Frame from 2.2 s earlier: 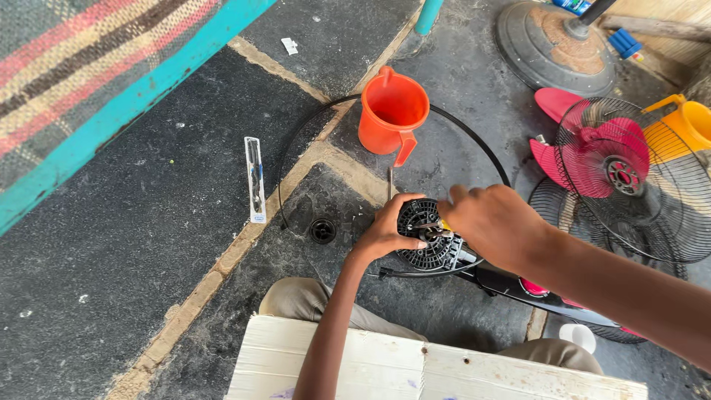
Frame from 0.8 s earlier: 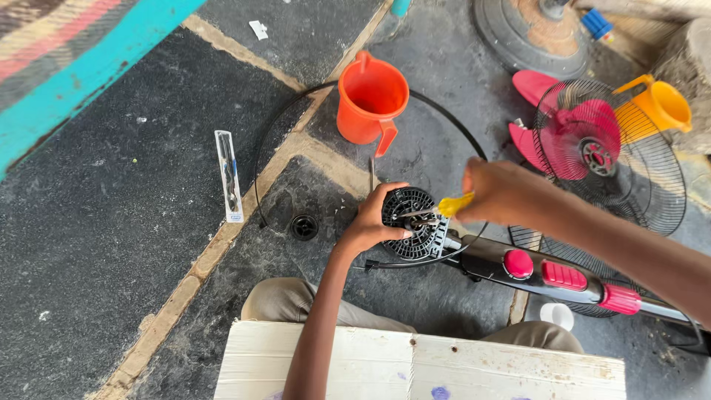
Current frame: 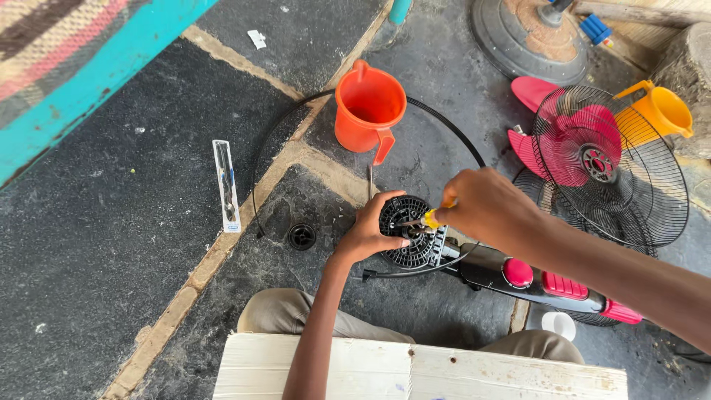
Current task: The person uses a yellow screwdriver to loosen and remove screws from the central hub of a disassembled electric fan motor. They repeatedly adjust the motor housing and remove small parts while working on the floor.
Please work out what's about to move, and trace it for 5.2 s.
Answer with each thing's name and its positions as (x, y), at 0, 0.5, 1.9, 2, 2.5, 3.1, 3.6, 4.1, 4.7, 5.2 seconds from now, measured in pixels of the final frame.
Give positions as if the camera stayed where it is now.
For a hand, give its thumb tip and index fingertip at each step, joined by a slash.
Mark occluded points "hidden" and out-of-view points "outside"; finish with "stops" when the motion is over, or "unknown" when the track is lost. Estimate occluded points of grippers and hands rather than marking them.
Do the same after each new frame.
yellow-handled screwdriver: (429, 220) (421, 205) (428, 185) (431, 186) (407, 188) (409, 185) (411, 182) (384, 178) (359, 174) (376, 180)
left hand: (407, 245)/(401, 191) (404, 239)/(401, 197) (425, 203)/(416, 176) (421, 204)/(420, 180) (402, 207)/(396, 193) (399, 209)/(412, 191) (412, 208)/(406, 188) (401, 209)/(400, 183) (386, 192)/(379, 176) (394, 208)/(387, 187)
right hand: (436, 218)/(446, 212) (433, 206)/(448, 199) (424, 181)/(455, 161) (427, 182)/(457, 156) (417, 189)/(405, 169) (411, 177)/(443, 197) (392, 154)/(383, 161) (397, 138)/(398, 180) (371, 144)/(351, 120) (388, 149)/(383, 182)

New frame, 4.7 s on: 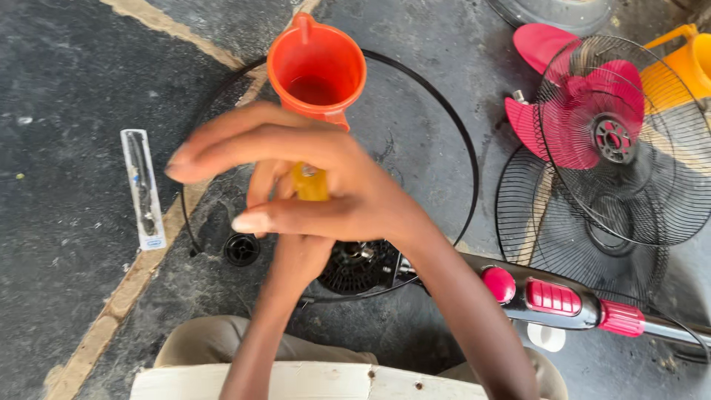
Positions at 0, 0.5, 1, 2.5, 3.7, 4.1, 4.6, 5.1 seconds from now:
yellow-handled screwdriver: (311, 184) (330, 199) (352, 215) (461, 386) (380, 328) (378, 327) (380, 322) (383, 321)
left hand: (348, 209)/(339, 185) (358, 229)/(350, 201) (361, 215)/(358, 192) outside (280, 249)/(278, 233) (279, 257)/(284, 233) (281, 247)/(279, 240) (272, 238)/(274, 239)
right hand: (268, 208)/(233, 166) (309, 202)/(317, 234) (406, 127)/(378, 187) (564, 365)/(544, 382) (425, 301)/(423, 295) (415, 296)/(415, 288) stops

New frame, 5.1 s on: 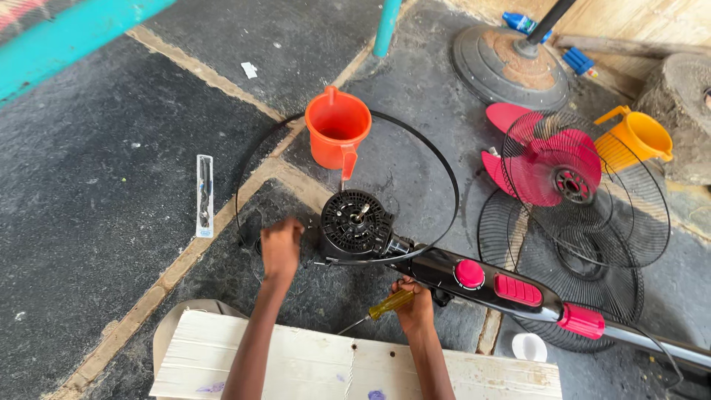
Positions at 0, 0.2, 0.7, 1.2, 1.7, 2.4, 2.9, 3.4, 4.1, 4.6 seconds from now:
yellow-handled screwdriver: (379, 310) (380, 312) (377, 306) (378, 307) (378, 307) (378, 307) (377, 308) (376, 310) (381, 311) (425, 266)
left hand: (296, 226)/(298, 226) (287, 218)/(284, 213) (349, 224)/(348, 219) (357, 235)/(354, 227) (354, 235)/(350, 227) (353, 233)/(350, 225) (352, 231)/(343, 219) (350, 231)/(342, 221) (358, 236)/(353, 229) (398, 280)/(395, 275)
right hand: (404, 284)/(407, 280) (405, 284)/(406, 278) (405, 283)/(403, 276) (405, 283)/(403, 276) (405, 284)/(402, 276) (403, 283)/(400, 276) (403, 283)/(401, 277) (402, 285)/(400, 278) (412, 283)/(406, 276) (487, 249)/(508, 222)

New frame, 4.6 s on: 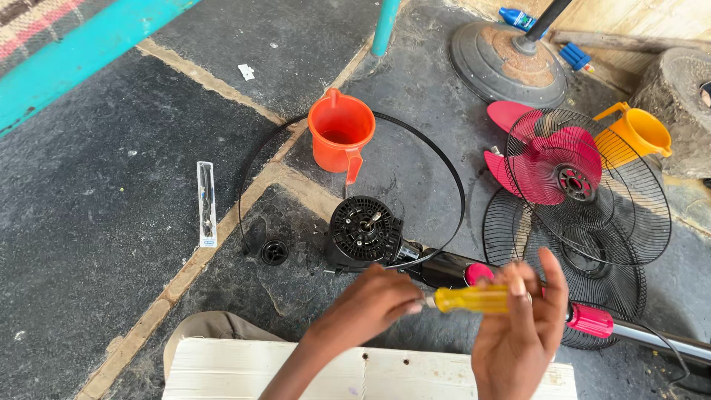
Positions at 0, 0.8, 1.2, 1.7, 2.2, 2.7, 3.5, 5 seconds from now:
yellow-handled screwdriver: (450, 300) (424, 249) (422, 251) (422, 252) (418, 247) (410, 238) stops
left hand: (421, 313)/(417, 307) (402, 250)/(403, 245) (398, 254)/(400, 251) (398, 252)/(402, 247) (392, 249)/(395, 246) (399, 252)/(408, 234) (400, 249)/(415, 225) (402, 254)/(413, 226)
right hand: (516, 286)/(538, 258) (439, 257)/(469, 230) (442, 258)/(461, 242) (442, 260)/(460, 244) (435, 258)/(458, 224) (419, 243)/(449, 214) (426, 242)/(443, 210) (431, 247)/(432, 228)

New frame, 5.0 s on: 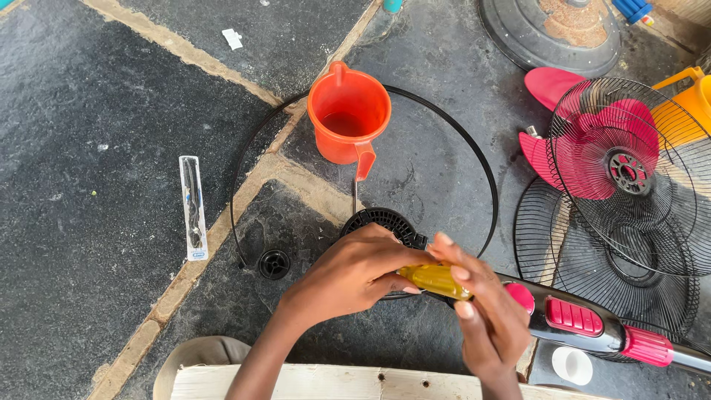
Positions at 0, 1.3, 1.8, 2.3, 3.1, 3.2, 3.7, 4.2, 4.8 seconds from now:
yellow-handled screwdriver: (424, 277) (423, 283) (434, 271) (433, 281) (429, 268) (406, 270) (393, 266) (422, 251) (397, 252)
left hand: (417, 293)/(432, 260) (421, 311)/(444, 226) (420, 300)/(444, 236) (425, 300)/(439, 251) (415, 276)/(419, 250) (415, 282)/(413, 255) (409, 269)/(403, 246) (404, 265)/(401, 248) (404, 263)/(413, 244)
right hand: (459, 297)/(460, 271) (436, 313)/(463, 277) (457, 287)/(493, 262) (458, 289)/(466, 254) (479, 282)/(430, 298) (461, 268)/(446, 309) (426, 219)/(423, 259) (406, 285)/(417, 294) (435, 203)/(429, 250)

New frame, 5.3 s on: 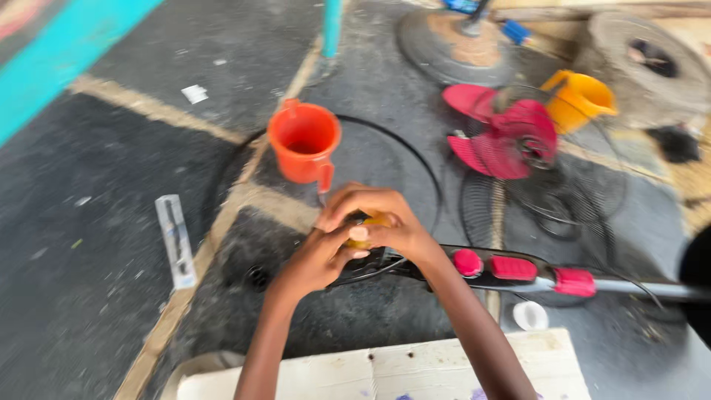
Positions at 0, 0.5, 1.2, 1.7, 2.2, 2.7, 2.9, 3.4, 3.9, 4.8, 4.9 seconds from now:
yellow-handled screwdriver: (367, 229) hidden hidden (363, 233) (356, 235) (346, 236) (358, 224) (361, 242) (373, 233) stops
left hand: (357, 252)/(363, 230) (357, 246)/(362, 245) (351, 254)/(360, 233) (368, 242)/(370, 227) (366, 245)/(370, 239) (351, 245)/(355, 231) (365, 242)/(361, 236) (366, 250)/(368, 240) (380, 241)/(384, 222) (375, 256)/(377, 236) (376, 256)/(376, 210)
right hand: (354, 232)/(343, 228) (346, 209)/(365, 237) (341, 195)/(339, 225) (356, 194)/(386, 216) (357, 185)/(379, 217) (342, 180)/(344, 215) (345, 202)/(339, 210) (353, 218)/(353, 225) (374, 182)/(366, 191) (351, 189)/(337, 202) (372, 181)/(358, 192)

